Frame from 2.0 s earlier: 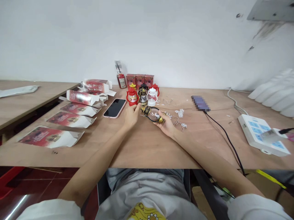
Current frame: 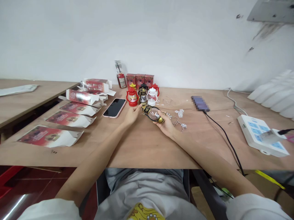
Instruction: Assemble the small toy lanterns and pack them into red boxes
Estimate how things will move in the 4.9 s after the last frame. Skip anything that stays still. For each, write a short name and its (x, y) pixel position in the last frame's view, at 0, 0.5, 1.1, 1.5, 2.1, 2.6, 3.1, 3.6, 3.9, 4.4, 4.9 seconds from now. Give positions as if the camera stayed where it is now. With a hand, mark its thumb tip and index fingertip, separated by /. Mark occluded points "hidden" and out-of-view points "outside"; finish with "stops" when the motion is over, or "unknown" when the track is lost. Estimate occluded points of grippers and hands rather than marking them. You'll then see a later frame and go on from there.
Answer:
red cardboard lantern box: (50, 136) (50, 136) (50, 136) (50, 136) (50, 136) (50, 136) (50, 136) (50, 136) (53, 139) hidden (138, 113)
left hand: (143, 104)/(137, 112) (149, 113)/(139, 112) (149, 115)/(144, 104) unknown
right hand: (158, 110)/(160, 113) (159, 110)/(161, 112) (157, 114)/(162, 111) (158, 111)/(163, 111) (158, 112)/(161, 113) (151, 118)/(156, 108) (150, 119)/(154, 109) (149, 118)/(153, 109) (150, 119)/(155, 107) (146, 134)/(143, 130) (148, 131)/(146, 118)

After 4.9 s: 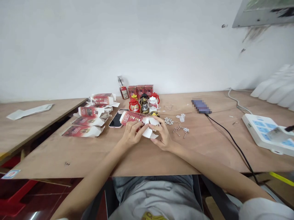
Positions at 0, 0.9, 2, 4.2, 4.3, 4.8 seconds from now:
red cardboard lantern box: (139, 123) (138, 129) (139, 128) (137, 123) (137, 126) (141, 128)
left hand: (143, 130)/(148, 126) (144, 133)/(150, 128) (145, 134)/(143, 121) unknown
right hand: (151, 139)/(148, 126) (160, 130)/(155, 134) (155, 130)/(151, 127) (147, 143)/(142, 141) (147, 144)/(140, 142) (154, 125)/(156, 111)

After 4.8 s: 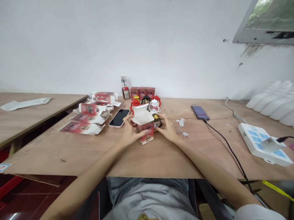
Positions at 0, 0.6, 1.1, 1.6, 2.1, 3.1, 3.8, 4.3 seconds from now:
black and gold toy lantern: (157, 121) (148, 111) (149, 114) (150, 124) hidden hidden hidden hidden
red cardboard lantern box: (145, 128) (147, 131) (147, 131) (149, 128) (148, 130) (171, 88) (154, 93) (159, 92)
left hand: (147, 130)/(135, 119) (150, 131)/(137, 118) (150, 132)/(138, 117) (149, 134)/(145, 116) (149, 133)/(146, 118) unknown
right hand: (155, 127)/(157, 113) (155, 108)/(152, 105) (146, 122)/(147, 110) (153, 110)/(151, 104) (148, 125)/(140, 119) (169, 91)/(176, 79) (158, 92)/(155, 91) unknown

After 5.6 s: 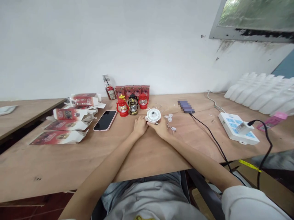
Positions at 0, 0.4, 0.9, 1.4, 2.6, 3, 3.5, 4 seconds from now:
white toy lantern: (153, 116) (151, 118) (149, 120) (149, 120) (157, 113) (161, 111) (156, 114) (155, 118)
left hand: (148, 123)/(148, 121) (135, 113)/(137, 114) (141, 113)/(141, 111) (144, 116)/(142, 117) (144, 117)/(144, 117) (154, 123)/(153, 122) (149, 111)/(149, 112) (155, 115)/(155, 115)
right hand: (147, 123)/(153, 115) (147, 124)/(151, 116) (146, 125)/(150, 118) (146, 126)/(149, 119) (152, 120)/(156, 113) (156, 117)/(161, 111) (155, 120)/(157, 112) (154, 122)/(154, 114)

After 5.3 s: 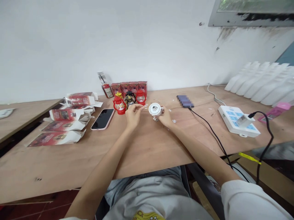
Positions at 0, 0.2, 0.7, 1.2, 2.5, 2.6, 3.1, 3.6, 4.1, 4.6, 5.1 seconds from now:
white toy lantern: (155, 110) (153, 112) (153, 113) (155, 114) (179, 98) (180, 98) (178, 98) (179, 97) (177, 98) (176, 98) (175, 98)
left hand: (143, 107)/(143, 108) (148, 108)/(149, 109) (151, 111)/(152, 112) (149, 117)/(155, 114) (175, 122)/(172, 121) (174, 120)/(173, 122) (173, 120)/(173, 121) (171, 124)/(170, 122) (169, 121)/(175, 123) (170, 121)/(172, 123) (170, 124)/(173, 124)
right hand: (155, 116)/(156, 108) (154, 118)/(154, 110) (153, 118)/(152, 111) (156, 119)/(155, 111) (175, 106)/(180, 101) (175, 105)/(180, 100) (174, 105)/(180, 99) (176, 105)/(181, 99) (175, 105)/(179, 99) stops

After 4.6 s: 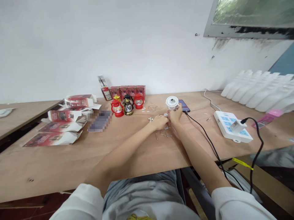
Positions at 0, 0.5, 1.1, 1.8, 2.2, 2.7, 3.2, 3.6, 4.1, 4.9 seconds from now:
white toy lantern: (172, 103) (172, 103) (171, 103) (148, 117) (148, 118) (149, 118) (149, 119) (148, 119) stops
left hand: (167, 124)/(169, 127) (166, 128)/(169, 128) (166, 124)/(165, 122) (141, 124)/(142, 123) (141, 126)/(144, 123) (141, 125)/(146, 125) (140, 124)/(146, 121) (139, 123)/(143, 121) stops
right hand: (170, 110)/(174, 104) (170, 111)/(174, 103) (170, 111)/(173, 104) (151, 121)/(150, 114) (152, 122)/(149, 115) (152, 121)/(149, 115) (152, 122)/(149, 115) (152, 123)/(149, 115) (150, 123)/(147, 116) (148, 125)/(146, 119)

